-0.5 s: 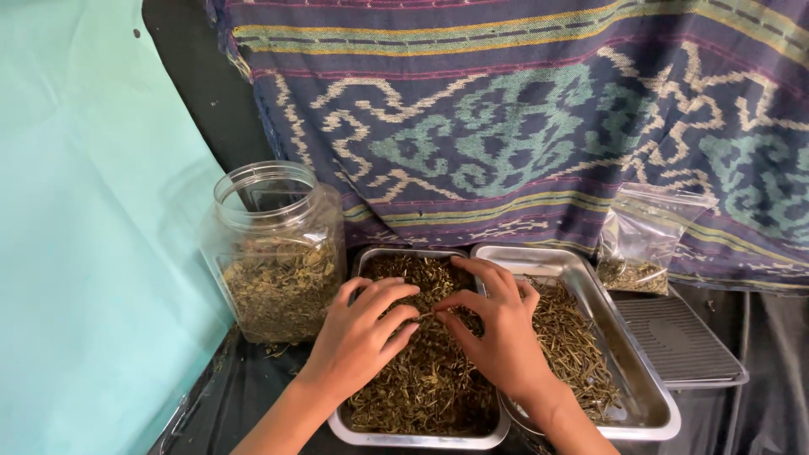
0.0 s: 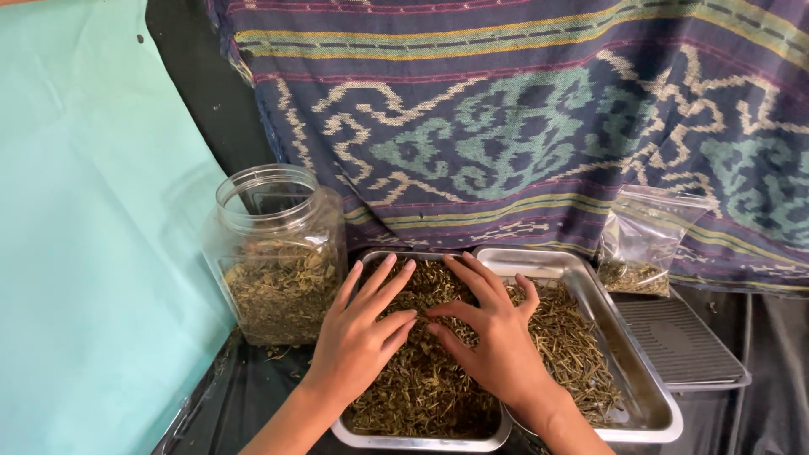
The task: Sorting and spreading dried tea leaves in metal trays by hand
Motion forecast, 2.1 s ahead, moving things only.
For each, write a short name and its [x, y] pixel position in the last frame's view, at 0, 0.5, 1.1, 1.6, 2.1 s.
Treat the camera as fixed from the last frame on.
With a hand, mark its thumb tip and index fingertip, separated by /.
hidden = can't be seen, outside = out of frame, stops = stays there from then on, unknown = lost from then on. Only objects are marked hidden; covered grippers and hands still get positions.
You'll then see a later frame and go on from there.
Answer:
thin dried tea stem: [422, 317] [473, 291] hidden hidden hidden
right hand: [430, 329]/[427, 317] [479, 298]/[482, 294] [434, 372]/[430, 361] [434, 348]/[437, 344] [424, 357]/[427, 341]

